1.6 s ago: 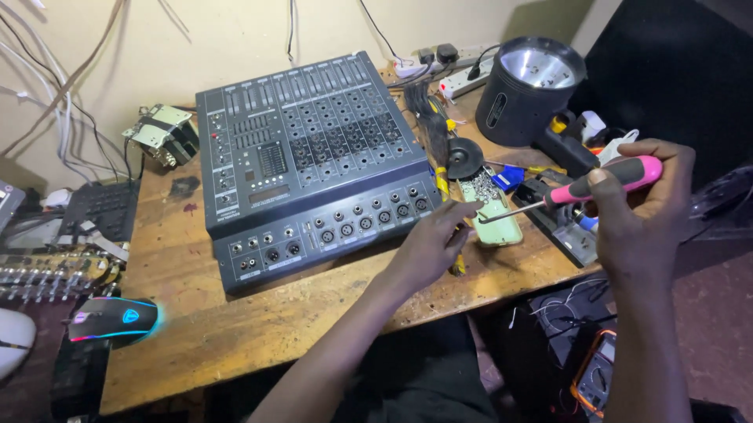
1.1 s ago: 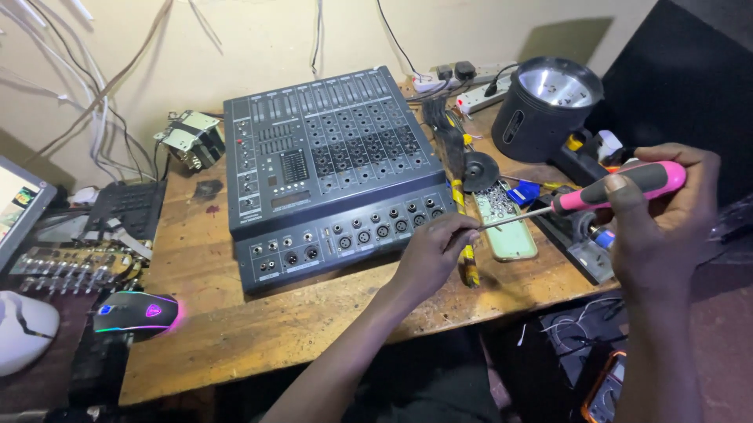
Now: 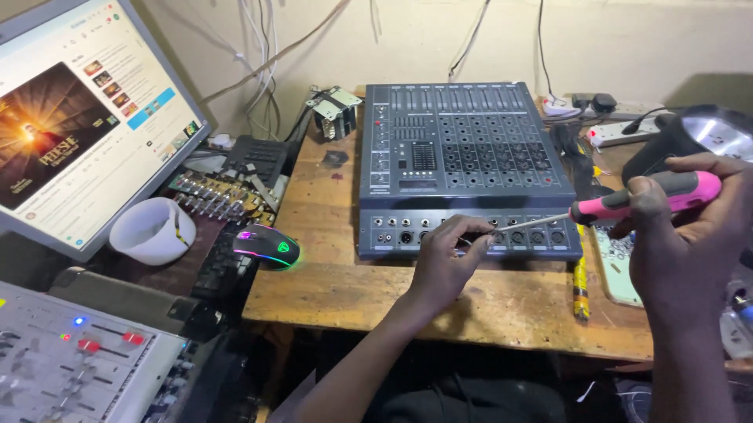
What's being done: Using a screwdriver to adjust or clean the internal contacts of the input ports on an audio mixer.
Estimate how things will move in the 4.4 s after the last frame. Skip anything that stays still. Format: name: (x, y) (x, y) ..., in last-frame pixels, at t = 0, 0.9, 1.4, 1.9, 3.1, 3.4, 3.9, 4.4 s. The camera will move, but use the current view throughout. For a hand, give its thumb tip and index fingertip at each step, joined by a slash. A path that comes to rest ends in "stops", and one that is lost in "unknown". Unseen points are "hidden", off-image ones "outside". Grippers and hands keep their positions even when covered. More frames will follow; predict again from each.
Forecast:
pink and black screwdriver: (618, 204) (423, 201) (404, 199) (396, 201) (391, 213) (359, 204) (376, 210) (363, 213)
left hand: (490, 240)/(493, 232) (361, 252)/(364, 227) (369, 242)/(380, 223) (397, 236)/(387, 222) (397, 245)/(397, 242) (383, 237)/(390, 240) (384, 235)/(395, 244) (383, 243)/(374, 242)
right hand: (643, 183)/(678, 168) (416, 196)/(429, 171) (394, 197)/(403, 172) (376, 206)/(384, 177) (384, 232)/(383, 209) (348, 218)/(350, 188) (350, 193)/(370, 184) (375, 203)/(352, 202)

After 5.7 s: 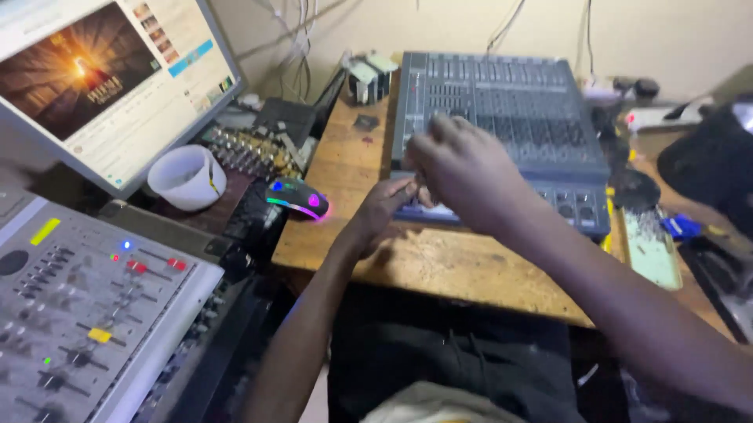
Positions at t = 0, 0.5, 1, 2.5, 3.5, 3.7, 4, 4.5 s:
pink and black screwdriver: (421, 180) (417, 183) (528, 156) outside outside outside outside outside
left hand: (422, 190)/(430, 210) (418, 191)/(432, 196) (466, 174)/(475, 190) (625, 237)/(643, 212) (637, 232)/(653, 231) (644, 234)/(668, 223) (669, 230)/(692, 225) (655, 210)/(659, 211)
right hand: (411, 171)/(422, 162) (417, 188)/(419, 166) (501, 176)/(501, 126) outside outside outside outside outside

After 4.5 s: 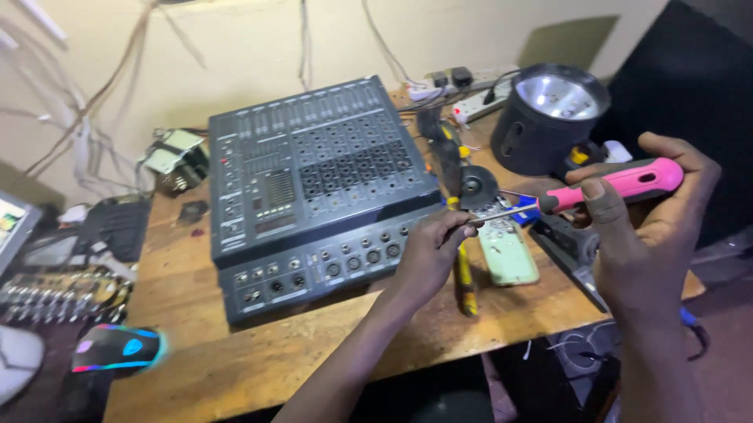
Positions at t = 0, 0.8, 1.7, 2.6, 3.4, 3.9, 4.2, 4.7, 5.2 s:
pink and black screwdriver: (581, 195) (384, 216) (336, 217) (286, 216) (296, 224) (336, 217) (368, 218) (353, 233) (353, 230)
left hand: (471, 228)/(478, 224) (326, 269)/(342, 260) (308, 265)/(318, 260) (277, 267)/(289, 263) (242, 295)/(253, 276) (243, 299)/(254, 283) (250, 291)/(258, 274) (297, 286)/(308, 266) (303, 280)/(319, 260)
right hand: (590, 177)/(643, 147) (384, 196)/(418, 158) (330, 191)/(364, 146) (264, 192)/(321, 143) (285, 218)/(305, 174) (325, 209)/(348, 166) (354, 214)/(378, 176) (341, 224)/(367, 184) (342, 220)/(367, 180)

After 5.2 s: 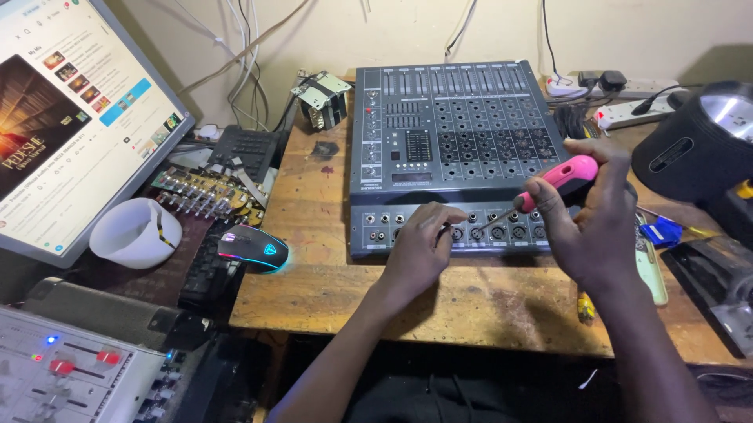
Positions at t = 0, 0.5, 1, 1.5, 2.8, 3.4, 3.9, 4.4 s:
left hand: (444, 234)/(465, 220) (459, 233)/(472, 222) (471, 228)/(487, 216) (496, 225)/(504, 211) (507, 223)/(503, 221) (507, 223)/(497, 220) (513, 233)/(496, 221) (495, 223)/(519, 216)
right hand: (534, 181)/(575, 149) (537, 178)/(576, 146) (531, 181)/(568, 148) (508, 192)/(533, 149) (513, 185)/(542, 173) (503, 175)/(570, 187) (498, 172)/(569, 186) (531, 176)/(574, 174)

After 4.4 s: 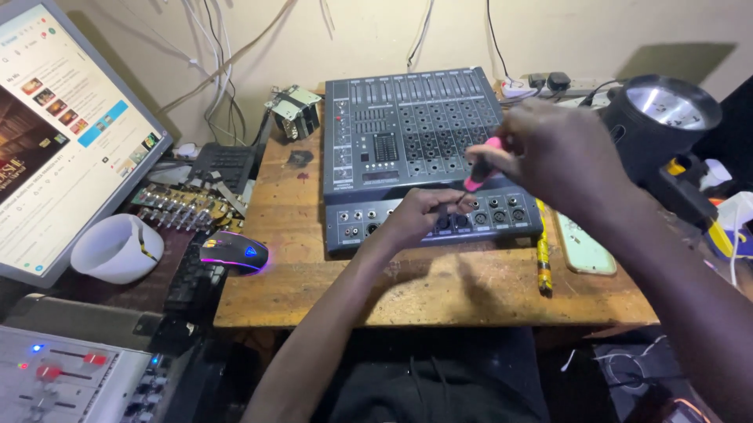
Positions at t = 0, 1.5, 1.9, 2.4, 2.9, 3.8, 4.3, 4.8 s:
pink and black screwdriver: (481, 170) (476, 153) (470, 154) (462, 157) (466, 153) (467, 165) (477, 170) (468, 168)
left hand: (454, 209)/(474, 201) (447, 222)/(447, 221) (447, 223)/(448, 223) (442, 226)/(449, 229) (442, 227)/(448, 225) (446, 223)/(440, 237) (450, 221)/(441, 236) (445, 225)/(439, 238)
right hand: (474, 160)/(508, 156) (470, 149)/(469, 129) (464, 168)/(469, 140) (447, 137)/(464, 118) (445, 137)/(469, 107) (457, 164)/(453, 151) (496, 173)/(462, 166) (473, 162)/(467, 142)

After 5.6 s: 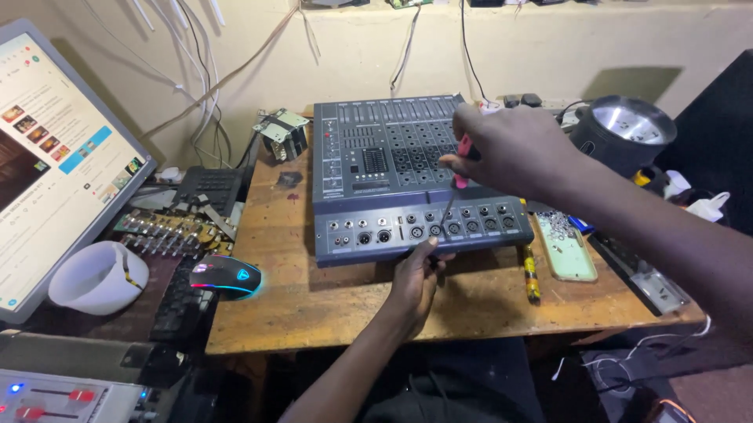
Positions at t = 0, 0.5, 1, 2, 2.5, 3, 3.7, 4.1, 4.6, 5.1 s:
right hand: (457, 167)/(465, 142) (447, 179)/(450, 137) (449, 181)/(448, 143) (443, 162)/(450, 136) (442, 167)/(455, 137) (452, 179)/(458, 147) (450, 181)/(451, 155) (452, 188)/(438, 151) (465, 185)/(443, 147) (431, 165)/(468, 141)

